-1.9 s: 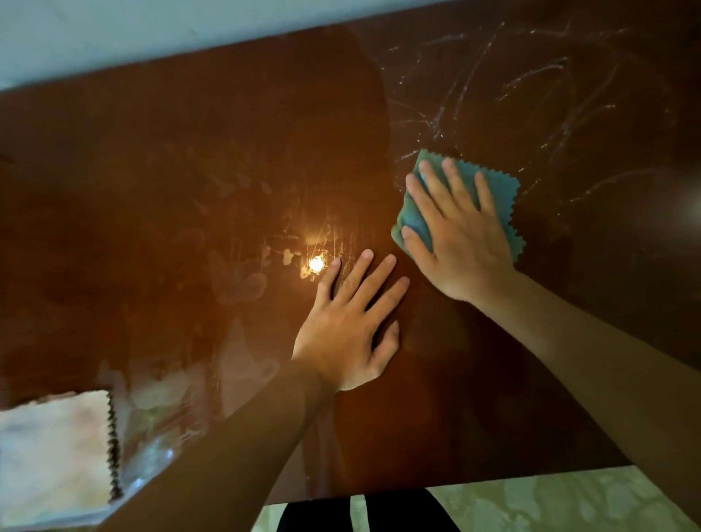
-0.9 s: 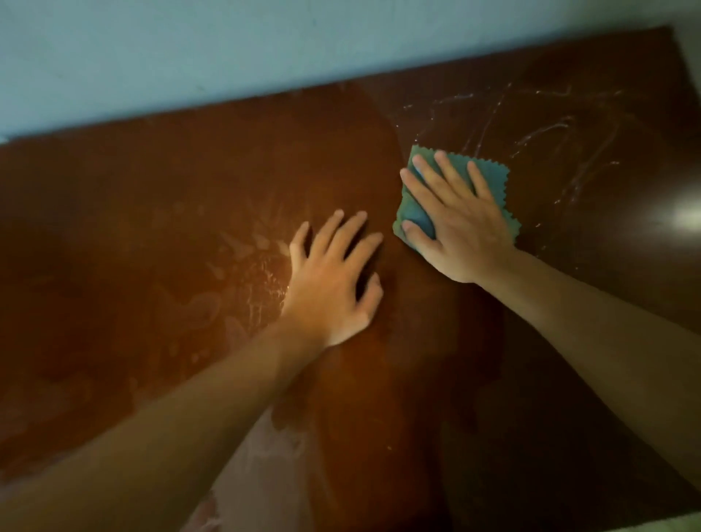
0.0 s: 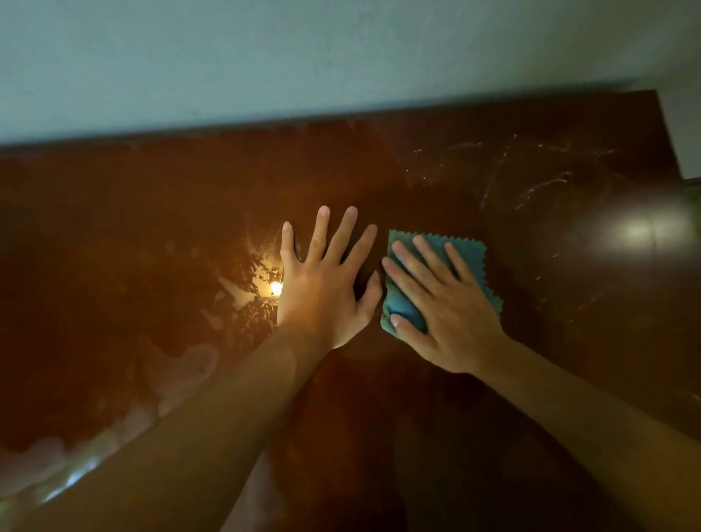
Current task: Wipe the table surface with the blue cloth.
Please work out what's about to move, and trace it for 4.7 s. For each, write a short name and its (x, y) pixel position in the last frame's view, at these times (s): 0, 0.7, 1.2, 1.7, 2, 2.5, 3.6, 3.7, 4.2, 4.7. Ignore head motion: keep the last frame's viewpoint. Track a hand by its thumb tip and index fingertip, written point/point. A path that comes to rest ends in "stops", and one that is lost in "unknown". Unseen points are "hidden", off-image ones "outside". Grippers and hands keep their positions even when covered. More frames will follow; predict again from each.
blue cloth: (439, 285) (445, 206) (431, 247) (394, 170) (412, 163) (454, 156) (479, 171) (450, 185) (471, 187) (531, 168)
left hand: (374, 272)/(366, 227) (375, 272)/(365, 226) (374, 271)/(366, 226) (374, 274)/(360, 228) (375, 273)/(361, 227) (373, 274)/(358, 229) (374, 271)/(358, 226) (375, 269)/(358, 224) (374, 268)/(357, 223) (456, 226)/(441, 188)
right hand: (392, 310)/(390, 258) (400, 215)/(410, 167) (388, 261)/(390, 214) (352, 181)/(358, 135) (365, 166)/(373, 121) (409, 154)/(422, 113) (437, 161)/(461, 123) (406, 183)/(423, 140) (428, 185)/(449, 142) (490, 161)/(511, 121)

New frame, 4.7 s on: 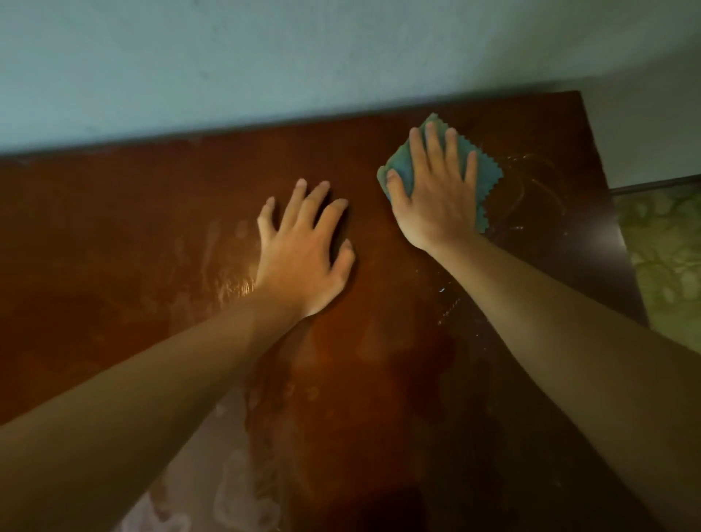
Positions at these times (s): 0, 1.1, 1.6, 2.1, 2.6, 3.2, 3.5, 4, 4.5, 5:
blue cloth: (439, 177) (426, 169) (483, 168) (530, 164) (560, 149) (546, 213) (502, 238) (425, 271) (411, 301) (457, 326)
left hand: (349, 239)/(341, 200) (366, 236)/(352, 194) (366, 235)/(351, 195) (364, 235)/(348, 195) (365, 235)/(349, 195) (365, 235)/(349, 195) (367, 235)/(350, 194) stops
right hand: (394, 170)/(419, 129) (380, 173)/(391, 132) (440, 164)/(458, 127) (489, 153)/(512, 120) (528, 130)/(554, 102) (504, 194)/(533, 166) (458, 235)/(477, 197) (373, 275)/(391, 232) (362, 298)/(390, 258) (407, 315)/(442, 275)

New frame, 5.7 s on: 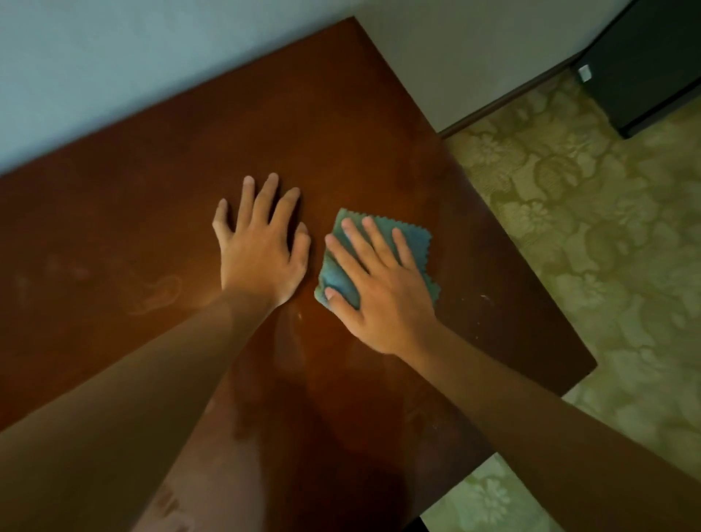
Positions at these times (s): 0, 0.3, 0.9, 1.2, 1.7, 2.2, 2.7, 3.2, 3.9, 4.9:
blue cloth: (377, 265) (432, 222) (404, 201) (408, 147) (427, 188) (458, 292) (437, 301) (464, 303) (437, 368) (512, 400)
left hand: (301, 224)/(291, 188) (301, 222)/(289, 188) (305, 229)/(289, 191) (305, 229)/(288, 191) (305, 229)/(288, 191) (308, 230)/(289, 191) (309, 229)/(292, 188) (354, 322)/(359, 277) (357, 323)/(360, 278) (404, 346)/(409, 301)
right hand: (331, 284)/(338, 236) (386, 221)/(407, 180) (361, 203)/(379, 163) (369, 149)/(382, 110) (386, 190)/(401, 151) (414, 294)/(431, 252) (392, 298)/(416, 256) (417, 295)/(446, 257) (389, 361)/(422, 316) (466, 391)/(493, 350)

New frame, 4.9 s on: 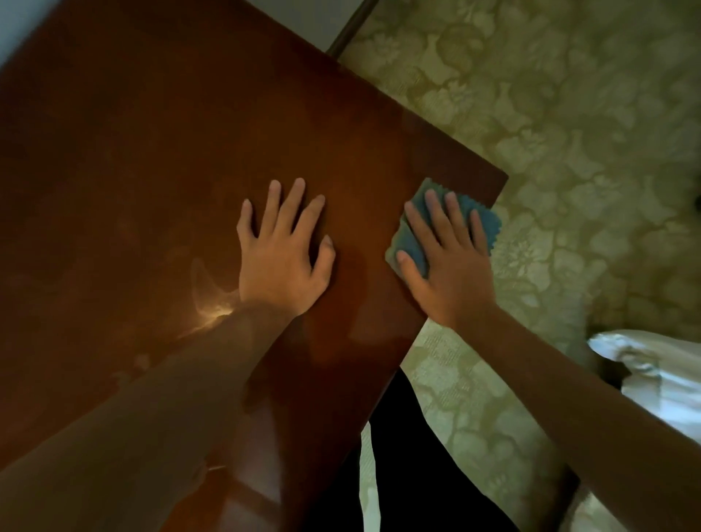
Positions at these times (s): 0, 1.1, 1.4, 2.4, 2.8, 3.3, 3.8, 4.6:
blue cloth: (444, 239) (433, 176) (386, 184) (395, 241) (328, 240) (149, 427) (70, 393) (57, 500)
left hand: (326, 235)/(316, 193) (325, 233)/(313, 193) (326, 233)/(315, 195) (320, 238)/(313, 203) (198, 353)/(189, 324) (52, 514)/(17, 492) outside outside
right hand: (401, 250)/(414, 206) (388, 188)/(398, 143) (342, 202)/(351, 155) (351, 260)/(362, 210) (288, 271)/(284, 220) (123, 494)/(88, 445) (38, 459)/(14, 397) outside/(7, 527)

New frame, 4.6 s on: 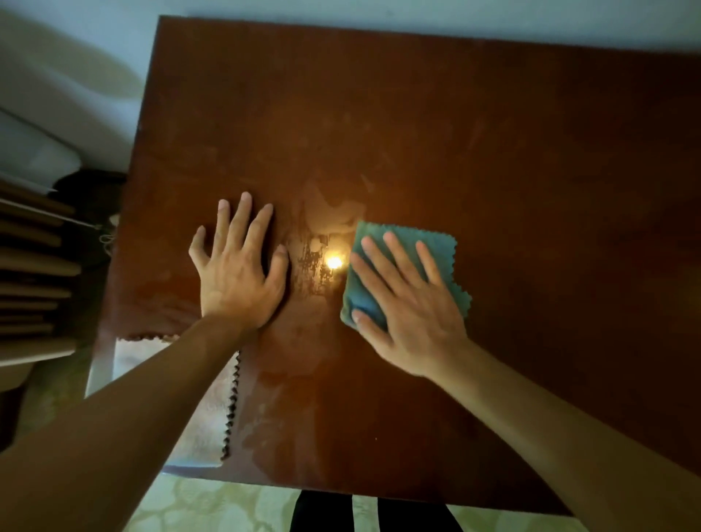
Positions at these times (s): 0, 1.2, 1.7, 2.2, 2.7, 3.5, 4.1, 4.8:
blue cloth: (403, 279) (336, 186) (304, 373) (421, 426) (669, 440) outside outside outside
left hand: (281, 243)/(263, 205) (265, 241)/(259, 203) (272, 263)/(268, 226) (454, 331)/(458, 291) (660, 377)/(653, 334) outside stops
right hand: (354, 307)/(361, 252) (292, 211)/(294, 167) (255, 401)/(260, 343) (374, 442)/(380, 391) (605, 436)/(622, 388) outside outside outside

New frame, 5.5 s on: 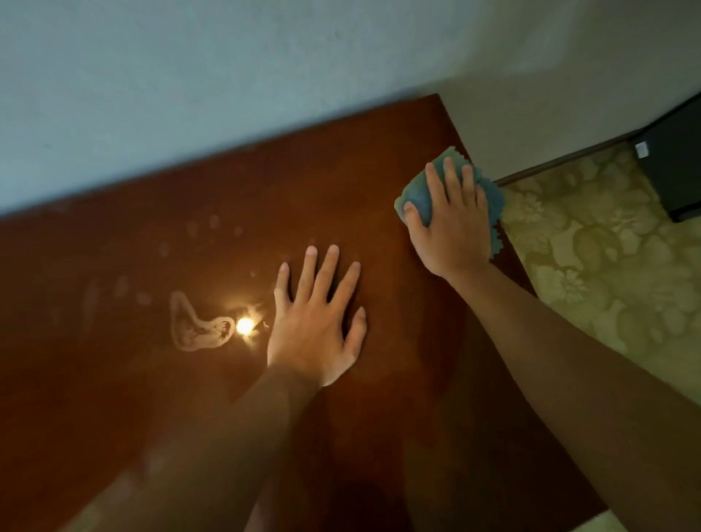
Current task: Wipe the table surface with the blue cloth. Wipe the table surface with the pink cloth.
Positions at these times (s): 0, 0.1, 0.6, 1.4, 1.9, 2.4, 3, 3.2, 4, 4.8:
blue cloth: (451, 205) (443, 187) (373, 192) (270, 428) (64, 530) outside outside stops
left hand: (359, 307)/(351, 263) (360, 309)/(352, 264) (348, 308)/(343, 267) outside outside outside outside outside outside outside
right hand: (410, 203)/(435, 165) (402, 183)/(426, 145) (326, 205)/(339, 161) (212, 496)/(217, 419) outside outside outside outside outside outside

